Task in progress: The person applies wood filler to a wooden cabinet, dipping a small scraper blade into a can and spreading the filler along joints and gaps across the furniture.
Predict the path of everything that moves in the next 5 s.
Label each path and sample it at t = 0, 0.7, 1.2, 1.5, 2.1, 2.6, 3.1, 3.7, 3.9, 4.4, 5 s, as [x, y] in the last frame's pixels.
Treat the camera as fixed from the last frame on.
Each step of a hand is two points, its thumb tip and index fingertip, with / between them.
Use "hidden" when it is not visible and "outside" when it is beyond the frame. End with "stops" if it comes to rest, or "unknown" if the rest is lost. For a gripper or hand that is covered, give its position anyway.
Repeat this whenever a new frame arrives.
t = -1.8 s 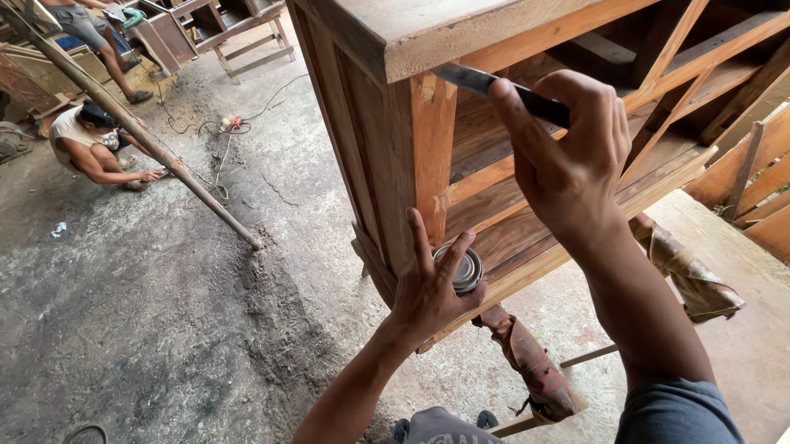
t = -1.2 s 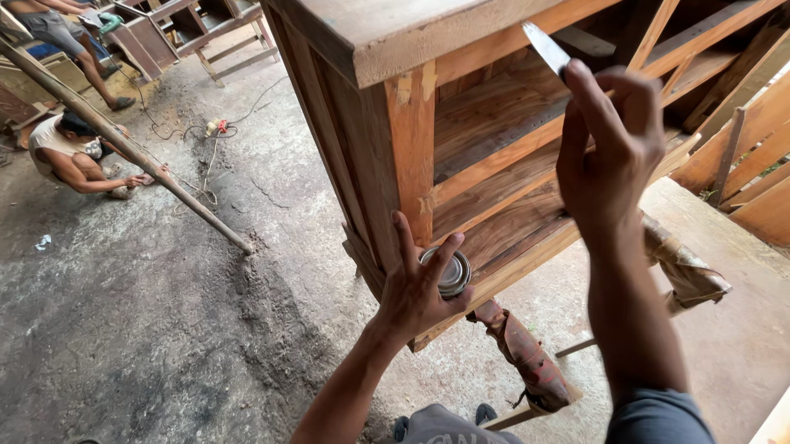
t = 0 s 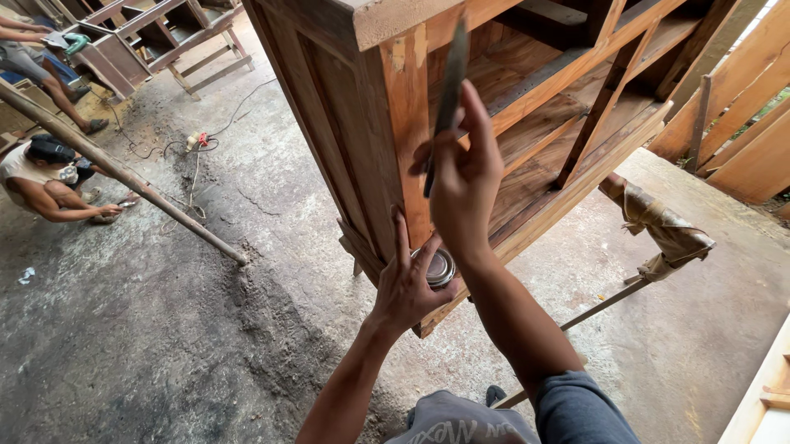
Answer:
black-handled knife: [447, 109] [476, 135] [510, 178] [480, 133] [497, 139] [500, 152] [522, 168] [569, 141] [552, 135] [552, 133] [521, 145]
small metal can of wood filler: [433, 268] [450, 260] [451, 254] stops
left hand: [459, 280]/[440, 223] [474, 271]/[455, 222] [473, 262]/[455, 214] [471, 264]/[453, 217] [471, 258]/[451, 215] [472, 262]/[450, 214] [474, 261]/[451, 216] stops
right hand: [445, 138]/[463, 80] [481, 164]/[477, 138] [517, 202]/[510, 169] [484, 158]/[483, 131] [502, 160]/[505, 128] [505, 183]/[500, 154] [524, 183]/[524, 154] [581, 168]/[576, 145] [564, 142]/[562, 132] [563, 135]/[563, 127] [533, 150]/[530, 141]

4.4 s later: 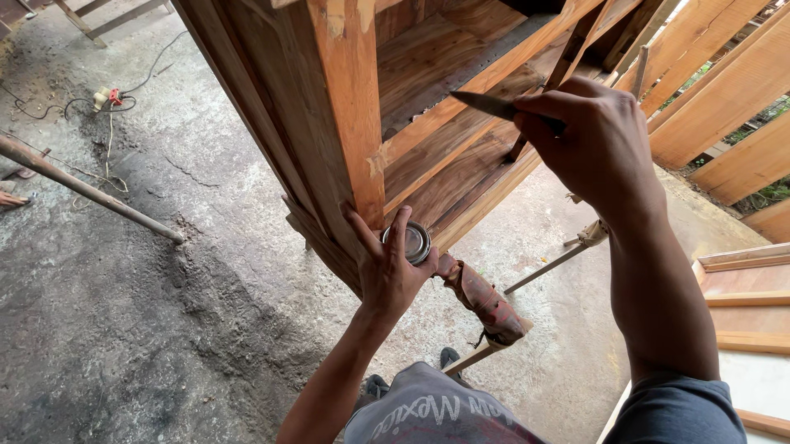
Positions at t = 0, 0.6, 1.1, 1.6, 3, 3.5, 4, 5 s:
black-handled knife: [509, 111] [475, 127] [481, 114] outside outside outside outside [410, 34]
right hand: [520, 114]/[520, 103] [488, 132]/[485, 122] [487, 136]/[480, 116] [491, 5]/outside outside outside [486, 9]/outside [426, 56]/[407, 29]

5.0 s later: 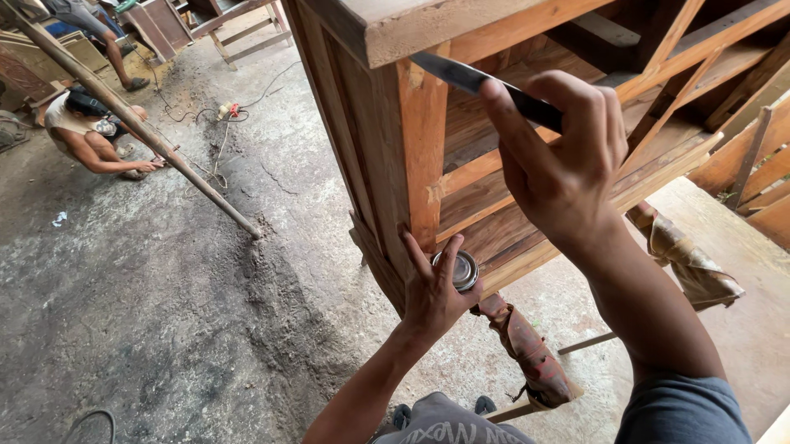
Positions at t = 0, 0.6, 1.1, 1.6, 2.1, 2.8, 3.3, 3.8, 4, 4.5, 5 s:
black-handled knife: [491, 90] [522, 83] [523, 124] [441, 126] [406, 132] [417, 138] [457, 155] [473, 88] [472, 69] [468, 156] [417, 142]
small metal can of wood filler: [456, 271] [453, 270] [452, 273] [437, 278] hidden hidden [433, 288] stops
left hand: [479, 280]/[457, 230] [474, 278]/[453, 230] [472, 284]/[454, 235] [471, 291]/[443, 232] [467, 298]/[454, 261] [453, 296]/[419, 262] [457, 304]/[443, 255] [461, 300]/[448, 246] [462, 299]/[445, 247] stops
right hand: [503, 108]/[489, 86] [557, 96]/[532, 81] [531, 160]/[536, 125] [437, 174]/[449, 131] [401, 184]/[413, 132] [412, 170]/[434, 118] [475, 179]/[458, 164] [494, 91]/[460, 87] [498, 78]/[463, 71] [480, 184]/[477, 164] [448, 173]/[395, 135]

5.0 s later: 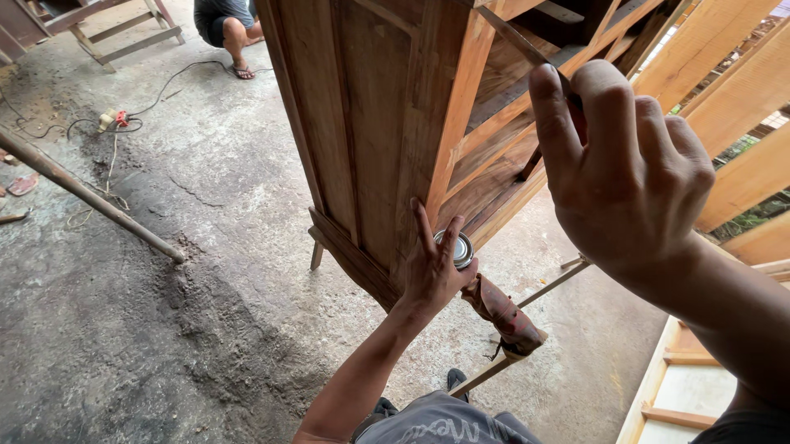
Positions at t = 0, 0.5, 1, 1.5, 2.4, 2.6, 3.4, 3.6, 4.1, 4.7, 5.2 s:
black-handled knife: [543, 64] [536, 67] [527, 80] [536, 73] [546, 6] [549, 45] [528, 9] [552, 14] [579, 64] [551, 117] [564, 83]
small metal can of wood filler: [453, 249] [452, 251] [453, 252] [452, 251] [454, 251] [454, 251] [456, 252] [454, 251] [453, 249] [471, 260] [458, 255]
left hand: [475, 261]/[459, 212] [475, 262]/[457, 211] [476, 264]/[459, 213] [476, 265]/[460, 215] [474, 259]/[457, 213] [473, 259]/[461, 213] [475, 261]/[460, 213] [475, 261]/[459, 213] [473, 261]/[459, 213] [495, 279]/[486, 229] [472, 279]/[485, 227]
right hand: [562, 95]/[534, 54] [549, 88]/[535, 49] [527, 102]/[520, 66] [545, 92]/[526, 70] [541, 27]/[537, 14] [560, 60]/[550, 45] [523, 20]/[517, 17] [555, 26]/[547, 13] [579, 86]/[577, 67] [557, 149]/[547, 121] [567, 121]/[554, 82]

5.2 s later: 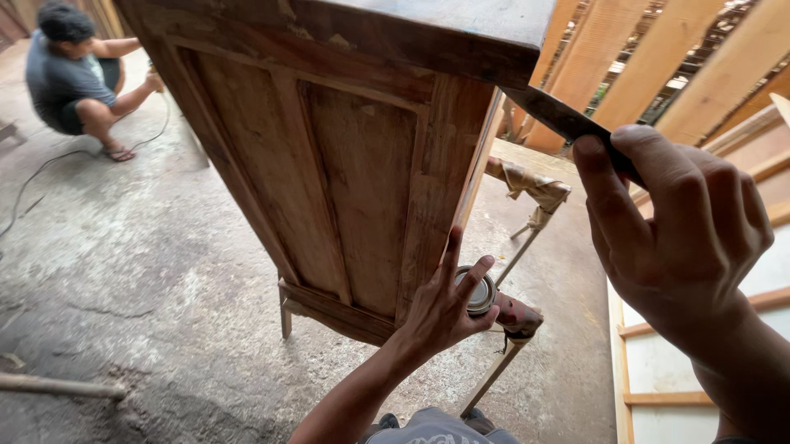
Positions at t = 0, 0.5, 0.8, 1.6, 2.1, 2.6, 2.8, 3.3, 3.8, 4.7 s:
black-handled knife: [580, 130] [579, 140] [583, 140] [576, 151] [543, 100] [558, 99] [546, 87] [530, 83] [570, 53] hidden
small metal can of wood filler: [473, 291] [472, 292] [473, 292] [471, 304] [477, 309] [485, 300] [488, 297] [494, 288] [482, 291] [472, 312]
left hand: [494, 309]/[492, 256] [491, 311]/[492, 256] [492, 312]/[493, 257] [491, 321]/[487, 267] [498, 322]/[483, 270] [507, 308]/[488, 263] [509, 304]/[488, 258] [514, 290]/[475, 249] [500, 295]/[463, 251] [492, 320]/[457, 268]
right hand: [591, 164]/[576, 134] [575, 169]/[569, 138] [586, 164]/[574, 131] [574, 167]/[571, 155] [535, 108]/[543, 103] [558, 106]/[561, 94] [547, 93]/[549, 84] [528, 88]/[529, 81] [579, 81]/[580, 60] [555, 188]/[555, 170]

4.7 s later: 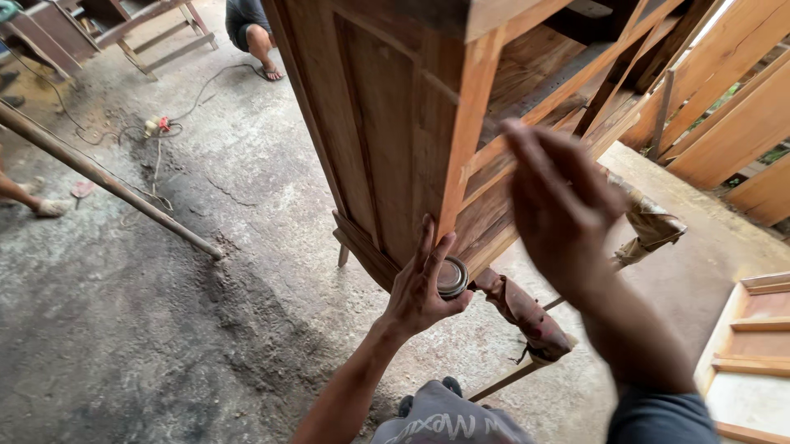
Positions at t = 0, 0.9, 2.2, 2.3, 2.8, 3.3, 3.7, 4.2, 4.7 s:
black-handled knife: hidden [555, 72] [578, 198] [549, 238] [684, 355] outside outside [779, 331] [638, 219]
small metal can of wood filler: [449, 277] [446, 279] [436, 306] [446, 323] [535, 384] [608, 368] [628, 347] [596, 281] [579, 213]
left hand: [469, 294]/[448, 231] [469, 292]/[446, 233] [457, 320]/[429, 265] [466, 338]/[441, 285] [553, 395]/[542, 347] [626, 362]/[597, 331] [651, 346]/[614, 314] [611, 275]/[577, 249] [577, 203]/[546, 174]
right hand: [515, 151]/[507, 126] [582, 105]/[562, 75] [554, 179]/[558, 177] [549, 255]/[550, 244] [682, 371]/[682, 362] outside/[785, 398] outside/[789, 402] [784, 339]/[771, 335] [643, 219]/[629, 218]

